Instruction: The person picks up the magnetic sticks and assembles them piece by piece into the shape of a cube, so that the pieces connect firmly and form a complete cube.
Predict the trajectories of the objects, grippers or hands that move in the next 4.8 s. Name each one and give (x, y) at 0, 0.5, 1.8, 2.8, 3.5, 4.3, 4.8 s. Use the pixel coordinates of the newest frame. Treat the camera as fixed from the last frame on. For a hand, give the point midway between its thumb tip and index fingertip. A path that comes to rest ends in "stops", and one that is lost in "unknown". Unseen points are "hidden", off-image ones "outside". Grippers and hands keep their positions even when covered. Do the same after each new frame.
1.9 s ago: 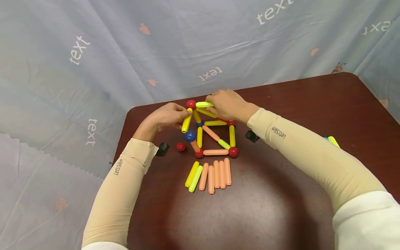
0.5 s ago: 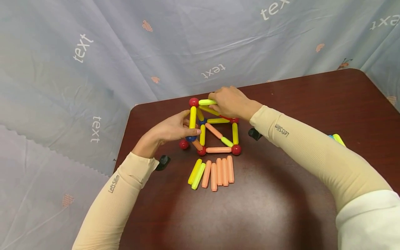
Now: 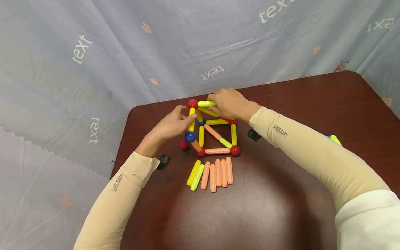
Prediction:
long peach magnetic stick: (229, 170) (229, 170) (229, 175) (231, 175) (233, 134) (234, 141) (233, 141)
left hand: (184, 112) (188, 103) (193, 104) stops
right hand: (201, 108) (205, 108) (220, 170) (222, 172) (225, 135) (226, 141) (225, 142)

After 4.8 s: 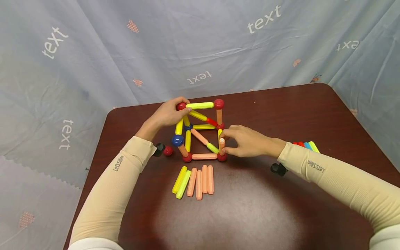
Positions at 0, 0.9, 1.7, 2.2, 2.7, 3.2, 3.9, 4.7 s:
red magnetic ball: (168, 151) (168, 151) (167, 150) (159, 144) (169, 109) (220, 133) (221, 137) (221, 136)
left hand: (183, 108) (182, 108) (159, 147) (153, 144) (166, 113) (212, 135) (206, 129) (177, 104)
right hand: (213, 148) (206, 109) (202, 108) stops

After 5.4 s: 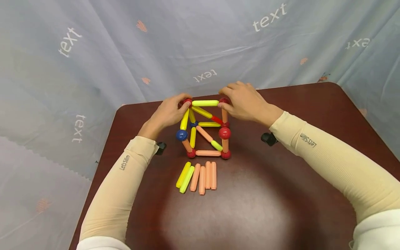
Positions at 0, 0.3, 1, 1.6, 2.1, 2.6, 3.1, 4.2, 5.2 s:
long peach magnetic stick: (214, 176) (214, 176) (213, 183) (213, 182) (214, 181) (198, 172) (219, 101) (225, 114) (226, 117)
right hand: (210, 102) (213, 104) (204, 176) (206, 182) (205, 186) (188, 173) (209, 97) (216, 109) (218, 111)

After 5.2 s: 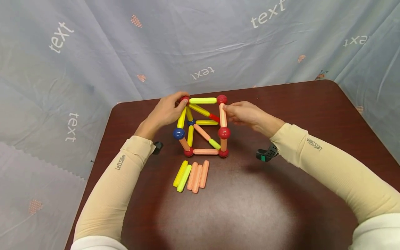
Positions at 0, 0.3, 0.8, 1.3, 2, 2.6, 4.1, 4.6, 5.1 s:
long peach magnetic stick: (224, 144) (224, 144) (224, 144) (224, 144) (224, 144) (224, 144) (234, 137) (229, 145) (221, 148)
red magnetic ball: (224, 133) (224, 133) (224, 133) (224, 133) (224, 133) (224, 133) (246, 124) (242, 135) (227, 137)
long peach magnetic stick: (223, 115) (223, 116) (223, 116) (223, 116) (223, 116) (223, 116) (232, 112) (231, 119) (223, 119)
left hand: (181, 99) (182, 99) (182, 99) (182, 99) (170, 108) (170, 163) (176, 166) (174, 167) (172, 169)
right hand: (216, 109) (244, 106) (275, 122) (226, 102) (207, 100) (207, 99) (218, 107) (217, 113) (211, 112)

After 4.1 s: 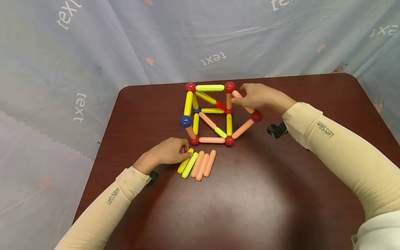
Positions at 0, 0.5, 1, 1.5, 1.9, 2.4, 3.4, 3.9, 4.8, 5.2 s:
long yellow magnetic stick: (188, 103) (186, 103) (185, 103) (184, 103) (185, 103) (191, 110) (198, 116) stops
long peach magnetic stick: (243, 128) (237, 137) (229, 139) (225, 139) (227, 138) (236, 131) (241, 116) stops
red magnetic ball: (257, 116) (252, 126) (237, 128) (229, 127) (231, 126) (238, 119) (242, 103) stops
long peach magnetic stick: (243, 102) (241, 109) (233, 110) (228, 109) (230, 109) (232, 103) (227, 92) hidden hidden hidden
long yellow magnetic stick: (185, 161) (184, 162) (181, 162) (173, 155) (176, 154) (185, 156) (178, 145) (182, 135) (191, 127) (191, 125)
left hand: (181, 155) (180, 156) (177, 157) (172, 147) (177, 142) (186, 146) (177, 137) (176, 131) (184, 121) (184, 120)
right hand: (228, 97) (227, 102) (220, 101) (218, 98) (218, 96) (218, 90) (208, 83) (203, 83) stops

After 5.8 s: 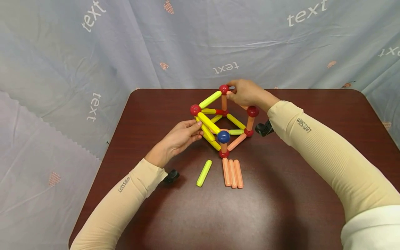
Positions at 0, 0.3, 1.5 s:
left hand: (196, 124) (196, 124) (180, 124)

